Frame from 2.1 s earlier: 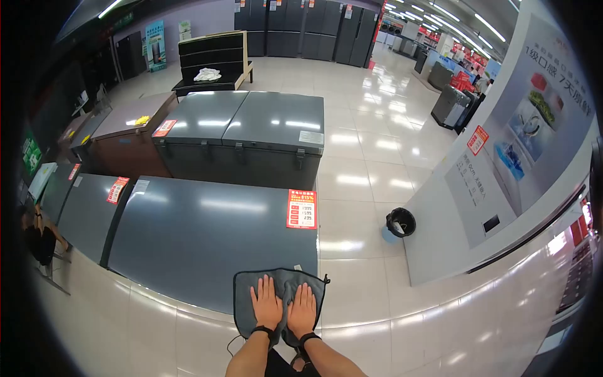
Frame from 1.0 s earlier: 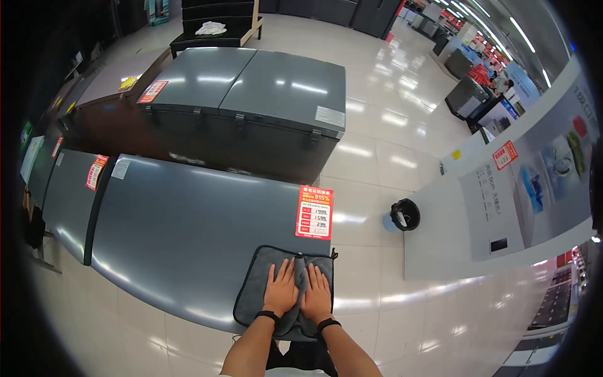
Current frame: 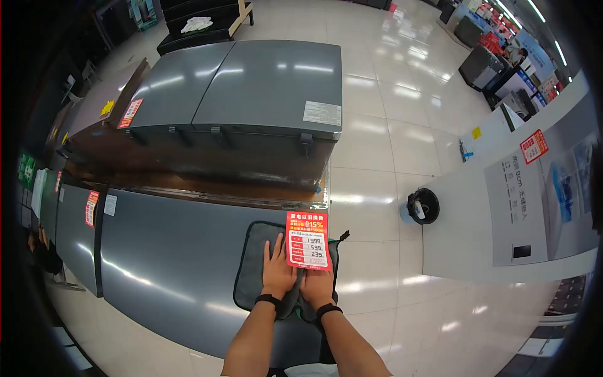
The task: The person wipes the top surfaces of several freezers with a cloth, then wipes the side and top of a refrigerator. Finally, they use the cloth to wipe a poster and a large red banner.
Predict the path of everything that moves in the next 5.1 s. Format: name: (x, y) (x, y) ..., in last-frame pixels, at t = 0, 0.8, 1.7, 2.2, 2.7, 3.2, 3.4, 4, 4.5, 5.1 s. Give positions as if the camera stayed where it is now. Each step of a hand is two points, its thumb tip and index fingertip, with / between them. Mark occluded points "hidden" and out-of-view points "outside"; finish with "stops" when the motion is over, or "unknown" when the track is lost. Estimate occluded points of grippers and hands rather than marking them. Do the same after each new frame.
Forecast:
gray cleaning cloth with black trim: (285, 270) (283, 260) (276, 353) (260, 353) (238, 348) (238, 330) (237, 315) (243, 237) (238, 232) (159, 258)
left hand: (296, 262)/(296, 243) (299, 252)/(295, 232) (285, 348)/(280, 333) (263, 356)/(260, 345) (244, 352)/(239, 339) (243, 323)/(235, 306) (242, 307)/(235, 288) (242, 222)/(239, 206) (249, 213)/(250, 201) (164, 254)/(162, 236)
right hand: (301, 271)/(305, 253) (302, 260)/(306, 242) (295, 355)/(300, 341) (272, 365)/(275, 351) (240, 360)/(242, 344) (243, 329)/(243, 307) (241, 310)/(245, 289) (250, 226)/(262, 205) (246, 219)/(253, 207) (164, 253)/(167, 234)

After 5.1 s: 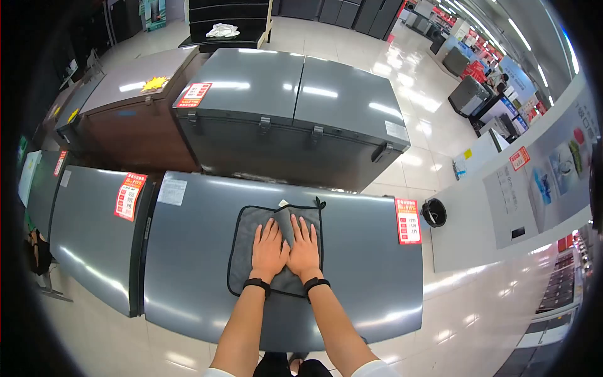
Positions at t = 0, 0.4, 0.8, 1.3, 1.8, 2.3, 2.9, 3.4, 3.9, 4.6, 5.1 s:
gray cleaning cloth with black trim: (277, 250) (285, 320) (259, 340) (245, 324) (255, 245) (245, 208) (203, 280) (183, 329) (160, 308) (156, 277) (166, 214)
left hand: (288, 243)/(282, 224) (297, 315)/(293, 296) (266, 351)/(259, 332) (254, 324)/(243, 303) (265, 234)/(261, 211) (252, 195)/(251, 179) (207, 271)/(201, 251) (190, 340)/(180, 322) (161, 311)/(151, 293) (155, 271)/(146, 257) (163, 210)/(155, 200)
right hand: (286, 242)/(292, 221) (296, 314)/(303, 294) (262, 352)/(270, 335) (251, 326)/(256, 305) (264, 239)/(278, 220) (256, 196)/(270, 180) (210, 268)/(212, 247) (190, 339)/(187, 320) (158, 311)/(159, 294) (154, 272)/(152, 253) (162, 209)/(164, 192)

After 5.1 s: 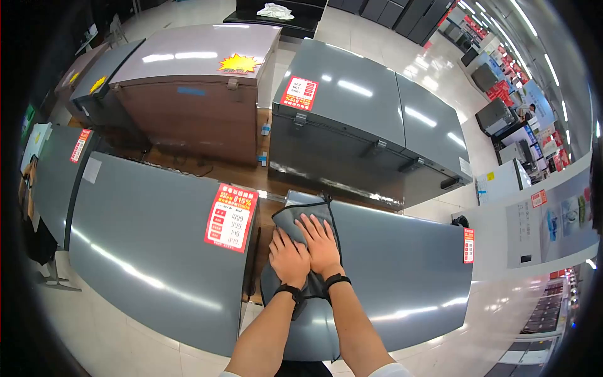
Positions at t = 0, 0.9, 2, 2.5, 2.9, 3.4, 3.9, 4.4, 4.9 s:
gray cleaning cloth with black trim: (304, 247) (312, 221) (291, 343) (321, 338) (338, 304) (342, 250) (346, 226) (377, 261) (362, 336)
left hand: (297, 242)/(280, 228) (311, 202)/(303, 188) (298, 352)/(293, 335) (336, 344)/(335, 324) (353, 298)/(348, 276) (352, 240)/(342, 218) (359, 206)/(349, 193) (394, 251)/(392, 233) (369, 331)/(365, 316)
right hand: (298, 242)/(298, 220) (313, 203)/(317, 193) (297, 351)/(306, 337) (334, 341)/(342, 326) (350, 297)/(354, 280) (352, 239)/(353, 222) (358, 208)/(361, 204) (392, 251)/(401, 239) (370, 330)/(373, 312)

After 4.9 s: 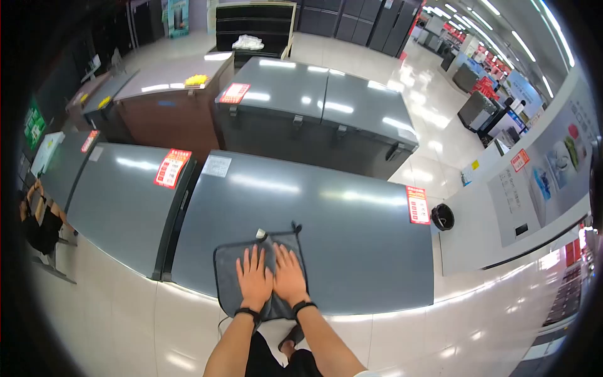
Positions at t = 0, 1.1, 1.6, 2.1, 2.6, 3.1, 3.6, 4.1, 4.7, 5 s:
gray cleaning cloth with black trim: (261, 275) (293, 211) (347, 207) (335, 294) (368, 294) (365, 233) (386, 204) (389, 253) (414, 294) (416, 287)
left hand: (269, 271)/(262, 251) (298, 199)/(294, 181) (359, 199)/(359, 182) (336, 291)/(330, 273) (375, 297)/(370, 278) (368, 226)/(362, 207) (395, 197)/(394, 180) (394, 243)/(392, 224) (418, 296)/(413, 280) (422, 284)/(418, 265)
right hand: (269, 269)/(274, 251) (302, 200)/(304, 187) (359, 200)/(363, 190) (341, 288)/(343, 268) (377, 298)/(378, 281) (372, 225)/(371, 211) (397, 202)/(400, 191) (398, 249)/(399, 236) (423, 299)/(421, 285) (424, 288)/(423, 276)

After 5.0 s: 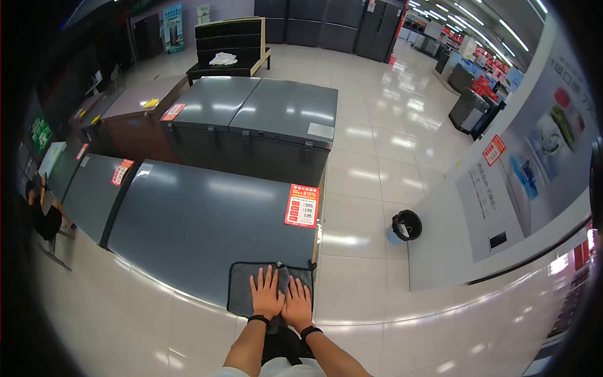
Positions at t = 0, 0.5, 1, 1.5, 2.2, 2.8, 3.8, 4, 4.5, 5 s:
gray cleaning cloth with black trim: (271, 293) (277, 256) (282, 236) (282, 234) (292, 235) (300, 239) (309, 200) (325, 150) (325, 121) (324, 94)
left hand: (281, 292)/(276, 270) (286, 246)/(279, 225) (294, 225)/(289, 211) (290, 227)/(290, 222) (297, 227)/(289, 212) (299, 233)/(282, 225) (314, 197)/(298, 195) (328, 157)/(313, 154) (327, 127)/(314, 123) (324, 95)/(315, 90)
right hand: (283, 298)/(287, 284) (296, 251)/(303, 236) (303, 233)/(312, 220) (298, 227)/(309, 213) (304, 222)/(311, 208) (305, 219)/(305, 205) (320, 178)/(312, 174) (332, 136)/(325, 131) (329, 118)/(323, 110) (326, 90)/(325, 85)

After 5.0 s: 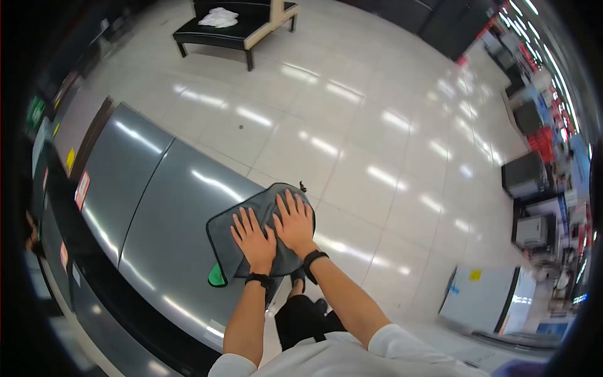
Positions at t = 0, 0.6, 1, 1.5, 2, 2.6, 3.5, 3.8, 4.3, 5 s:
gray cleaning cloth with black trim: (262, 233) (301, 241) (462, 238) (509, 275) (528, 295) (518, 302) (520, 283) (522, 281) (528, 280) (528, 287)
left hand: (265, 228)/(248, 210) (305, 225)/(299, 211) (458, 238)/(467, 231) (508, 265)/(513, 266) (531, 287)/(535, 287) (518, 302)/(519, 303) (521, 277)/(520, 283) (523, 273)/(522, 280) (529, 276)/(528, 278) (527, 289)/(527, 295)
right hand: (275, 216)/(280, 194) (319, 234)/(320, 233) (456, 252)/(458, 249) (508, 287)/(507, 293) (524, 303)/(525, 306) (515, 305)/(515, 312) (519, 280)/(517, 288) (521, 276)/(519, 283) (529, 272)/(528, 278) (527, 288)/(526, 295)

